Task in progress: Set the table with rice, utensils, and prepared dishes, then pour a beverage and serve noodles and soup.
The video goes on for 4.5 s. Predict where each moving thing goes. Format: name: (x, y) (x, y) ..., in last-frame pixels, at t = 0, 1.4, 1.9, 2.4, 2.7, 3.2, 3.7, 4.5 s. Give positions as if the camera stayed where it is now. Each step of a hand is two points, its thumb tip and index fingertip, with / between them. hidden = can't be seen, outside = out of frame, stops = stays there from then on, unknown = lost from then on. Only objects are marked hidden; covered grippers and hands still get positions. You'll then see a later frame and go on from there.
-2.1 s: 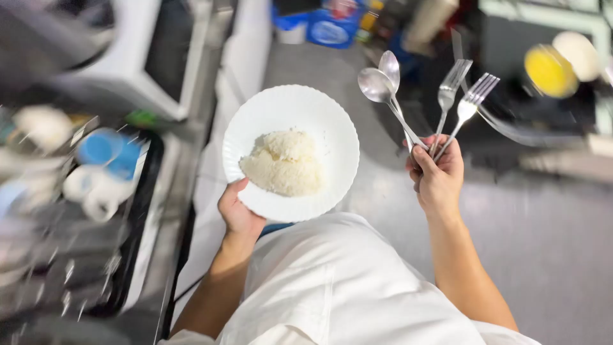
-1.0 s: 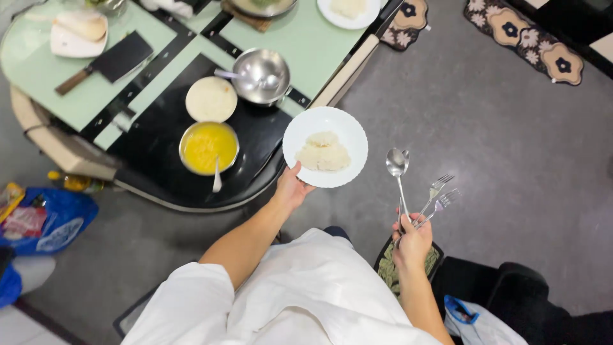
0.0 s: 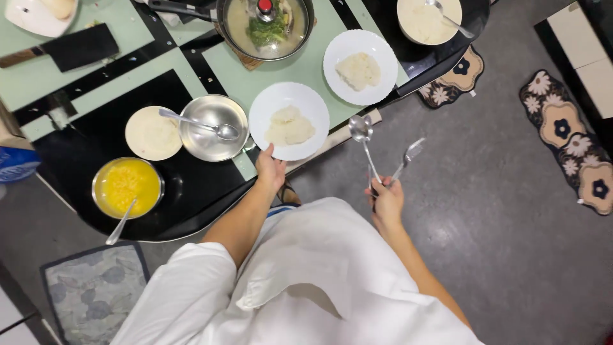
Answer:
white plate of rice: (288, 121) (294, 107) stops
small steel spoon: (370, 149) (324, 121) (325, 109) (319, 110) stops
large steel spoon: (366, 151) (391, 78) (397, 66) (389, 75) stops
steel fork: (404, 161) (421, 75) (428, 61) (317, 109) (276, 128) (271, 125) (260, 127) (267, 130)
steel fork: (408, 162) (422, 78) (428, 67) (343, 98) (350, 91) (351, 86) (339, 86) (361, 106)
left hand: (271, 144)/(273, 138) (349, 117)/(350, 124) (356, 114)/(350, 121) (334, 103)/(338, 104) (287, 127)/(284, 129) (281, 129)/(275, 126) (271, 130)/(262, 127) (202, 220)/(202, 216)
right hand: (375, 179)/(385, 182) (407, 87)/(416, 87) (418, 74)/(423, 71) (361, 98)/(353, 104) (360, 94)/(359, 88) (362, 99)/(359, 86) (349, 106)/(345, 98) (219, 132)/(237, 120)

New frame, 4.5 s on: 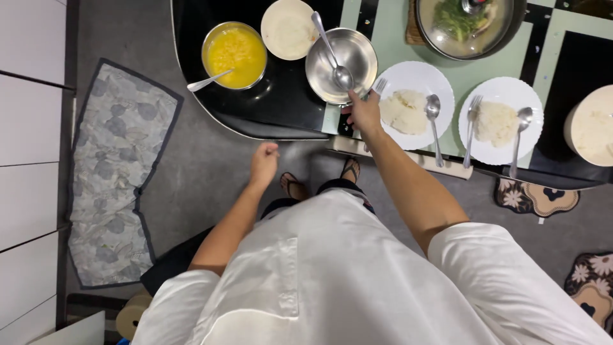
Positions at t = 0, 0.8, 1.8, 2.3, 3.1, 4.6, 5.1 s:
large steel spoon: (518, 139) (518, 139) (518, 139) (518, 139) (518, 139) (518, 139) (549, 149)
stainless steel bowl: (341, 66) (478, 108) outside outside stops
long steel spoon: (332, 55) (434, 108) (564, 53) (575, 59) (603, 62) hidden hidden
left hand: (272, 150)/(273, 146) (445, 84)/(443, 76) (586, 55)/(571, 58) (589, 62)/(573, 71) (608, 67)/(595, 78) (551, 195)/(532, 199) (560, 181)/(558, 189)
right hand: (351, 90)/(370, 89) (508, 134)/(502, 123) outside outside outside outside outside

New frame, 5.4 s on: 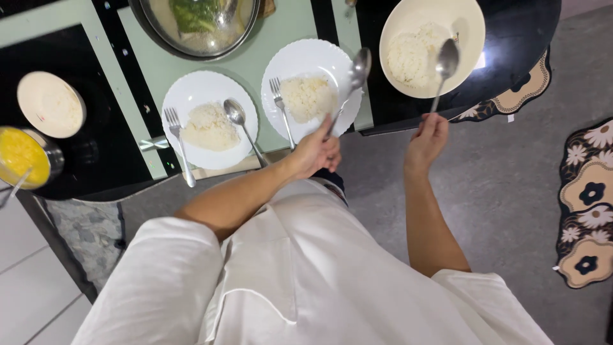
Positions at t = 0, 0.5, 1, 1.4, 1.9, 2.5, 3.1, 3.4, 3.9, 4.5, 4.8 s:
small steel spoon: (244, 129) (244, 129) (244, 129) (244, 129) (241, 138) (276, 121) (294, 106) (258, 116) (251, 116) (294, 107) (359, 107)
large steel spoon: (349, 92) (306, 107) (160, 138) (130, 180) (262, 137) (446, 101) (523, 75) (441, 93) (373, 120) (373, 122) (383, 124)
steel spoon: (442, 79) (400, 86) (277, 117) (265, 113) (336, 107) (499, 84) (578, 77) (506, 81) (445, 93) (440, 94) (443, 86)
left hand: (328, 116)/(319, 147) (294, 127)/(291, 161) (191, 169)/(205, 179) (179, 197)/(190, 203) (232, 187)/(239, 192) (284, 164)/(291, 169) (302, 152)/(310, 151) (269, 147)/(277, 149) (257, 145)/(261, 149) (295, 149)/(297, 150) (366, 140)/(362, 147)
right hand: (438, 114)/(427, 119) (401, 122)/(391, 128) (261, 163)/(280, 170) (254, 156)/(261, 154) (299, 155)/(310, 160) (435, 128)/(455, 137) (496, 114)/(517, 121) (438, 128)/(459, 133) (394, 147)/(412, 153) (391, 148)/(409, 153) (397, 150)/(414, 157)

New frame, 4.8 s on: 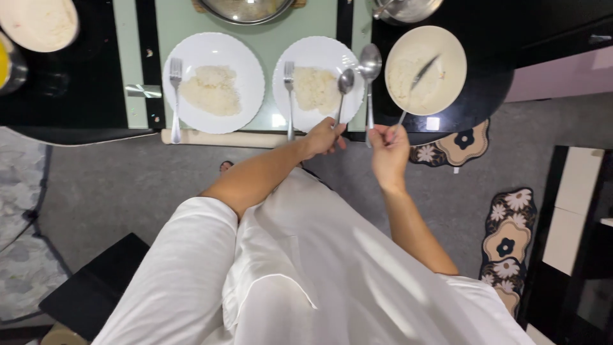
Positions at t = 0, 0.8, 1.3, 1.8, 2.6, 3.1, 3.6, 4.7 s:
small steel spoon: (342, 101) (331, 84) (331, 84) (331, 84) (331, 84) (331, 84) (331, 84) hidden
large steel spoon: (370, 88) (190, 94) (166, 81) (182, 60) (227, 136) (247, 107) (252, 103) outside
long steel spoon: outside outside outside outside outside (440, 57) (438, 59) hidden
steel spoon: (415, 85) (242, 76) (243, 78) (231, 87) (231, 87) (231, 87) (231, 87) hidden
left hand: (346, 124)/(340, 132) (205, 106)/(215, 107) (177, 100)/(193, 101) (177, 89)/(184, 86) (216, 154)/(213, 161) (238, 125)/(239, 139) (240, 123)/(240, 133) (6, 194)/(35, 195)
right hand: (372, 131)/(386, 138) (248, 107)/(254, 118) (236, 98)/(242, 110) (238, 123)/(245, 115) outside (431, 95)/(433, 88) (439, 93)/(437, 86) (7, 188)/(13, 194)

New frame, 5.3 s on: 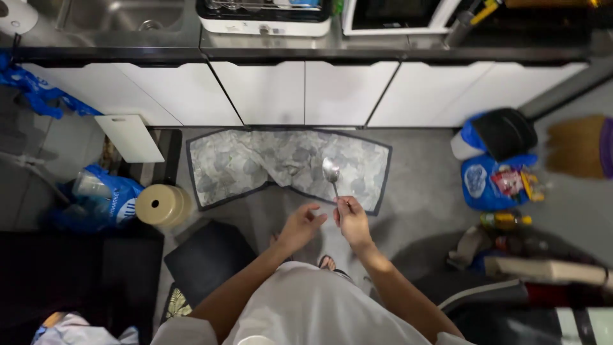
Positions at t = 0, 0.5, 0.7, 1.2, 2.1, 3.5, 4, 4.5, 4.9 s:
large steel spoon: (333, 181) (324, 54) (312, 8) outside hidden hidden hidden hidden hidden
steel tumbler: hidden outside outside outside outside (227, 6) outside outside (246, 2)
ribbed steel tumbler: hidden outside outside outside outside (252, 5) outside (297, 3) (263, 4)
left hand: (325, 217)/(318, 208) (294, 106)/(291, 106) (292, 64)/(290, 64) (295, 22)/(292, 23) (294, 0)/(295, 11) (240, 30)/(229, 4) (228, 3)/outside (268, 27)/(282, 5) (257, 45)/(269, 27)
right hand: (342, 201)/(336, 202) (322, 66)/(328, 55) (312, 26)/(317, 15) outside outside (250, 22)/(249, 1) outside (289, 37)/(292, 22) (282, 20)/(278, 10)

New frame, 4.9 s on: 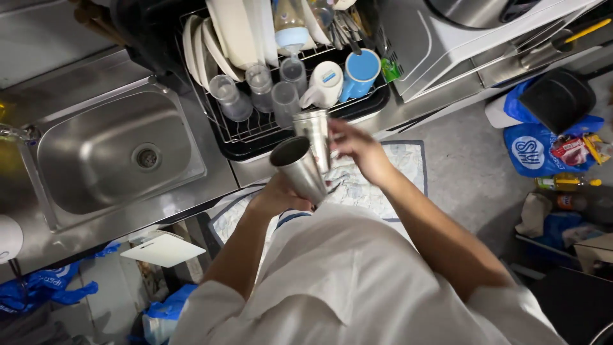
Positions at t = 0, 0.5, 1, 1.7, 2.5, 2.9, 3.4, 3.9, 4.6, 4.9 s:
steel tumbler: (299, 170) (282, 169) (408, 220) outside outside outside outside outside outside outside
ribbed steel tumbler: (313, 141) (290, 139) (428, 190) outside outside outside outside outside outside outside
frosted plastic cup: (285, 103) (306, 91) (493, 167) outside outside outside outside outside stops
left hand: (310, 209)/(320, 164) (293, 210)/(297, 169) (349, 245)/(357, 233) outside outside outside outside outside outside outside
right hand: (337, 149)/(327, 127) (302, 109)/(317, 70) (484, 197)/(466, 176) outside outside outside outside outside outside outside

